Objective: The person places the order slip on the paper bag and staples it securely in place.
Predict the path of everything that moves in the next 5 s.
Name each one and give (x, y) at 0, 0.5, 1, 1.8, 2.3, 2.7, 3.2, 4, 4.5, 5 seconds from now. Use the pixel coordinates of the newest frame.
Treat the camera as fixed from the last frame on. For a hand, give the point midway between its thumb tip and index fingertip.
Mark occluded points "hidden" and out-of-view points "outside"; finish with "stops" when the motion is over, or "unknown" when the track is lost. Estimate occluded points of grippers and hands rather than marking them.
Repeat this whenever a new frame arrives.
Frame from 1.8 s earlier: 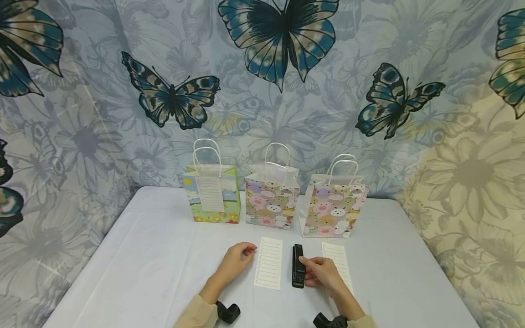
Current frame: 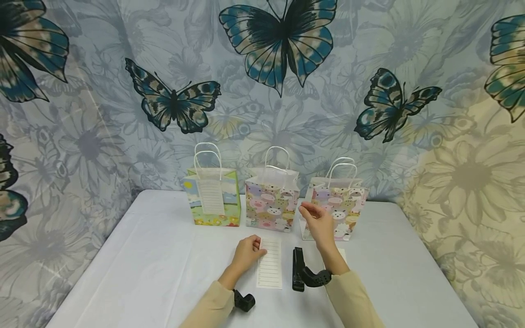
white order slip: (269, 264) (270, 261) (270, 244) (272, 220) (271, 210) (271, 209) (272, 207) (271, 199) stops
left hand: (272, 249) (273, 248) (273, 237) (273, 213) (273, 203) (273, 202) (273, 201) (266, 187) (269, 185) (271, 188)
right hand: (308, 206) (306, 197) (305, 195) (302, 190) (298, 190) (293, 190) stops

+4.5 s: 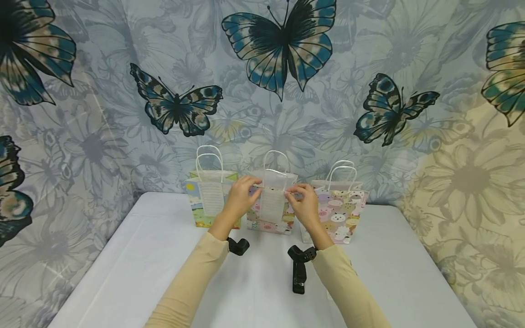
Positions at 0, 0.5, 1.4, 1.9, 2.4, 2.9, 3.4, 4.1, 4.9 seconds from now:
right hand: (293, 193) (293, 194) (292, 194) (292, 194) (294, 194) (299, 196) (301, 210) (296, 239) (303, 255)

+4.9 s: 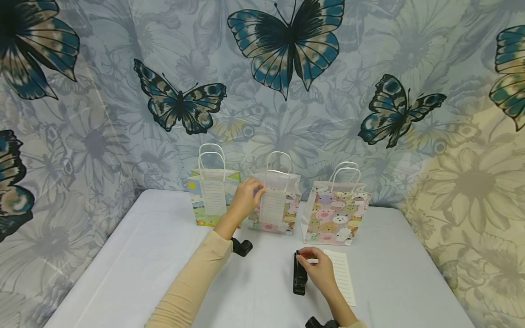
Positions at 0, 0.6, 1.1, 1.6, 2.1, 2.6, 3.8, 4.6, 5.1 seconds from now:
right hand: (305, 256) (308, 264) (310, 267) (310, 269) (308, 272) (308, 276) (305, 270) (301, 272) (301, 274)

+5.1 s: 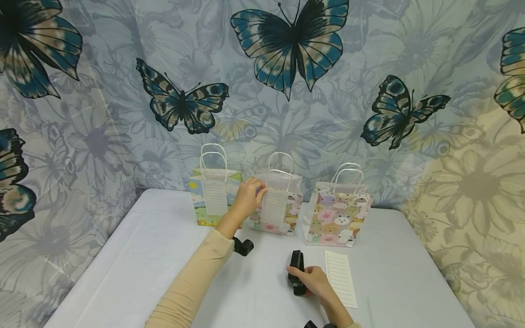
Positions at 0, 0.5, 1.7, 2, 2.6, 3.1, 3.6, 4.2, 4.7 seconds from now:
black stapler: (297, 272) (297, 271) (296, 257) (296, 253) (296, 240) (294, 230) (296, 220) (298, 209) (297, 202)
right hand: (302, 276) (302, 274) (302, 258) (300, 255) (301, 242) (299, 234) (302, 223) (304, 212) (300, 206)

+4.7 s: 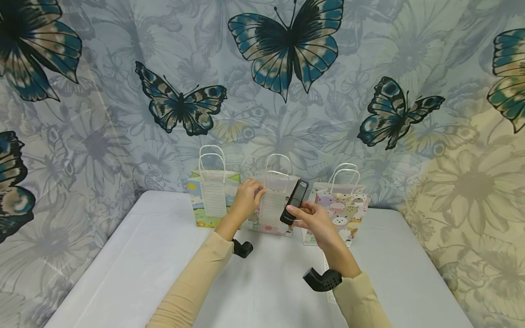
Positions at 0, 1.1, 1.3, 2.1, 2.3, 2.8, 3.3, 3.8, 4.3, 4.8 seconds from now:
black stapler: (294, 202) (290, 193) (289, 190) (289, 181) (288, 180) (285, 179) (279, 182) (275, 186) stops
right hand: (298, 207) (292, 197) (291, 196) (289, 188) (288, 187) (286, 186) (283, 188) (279, 193) stops

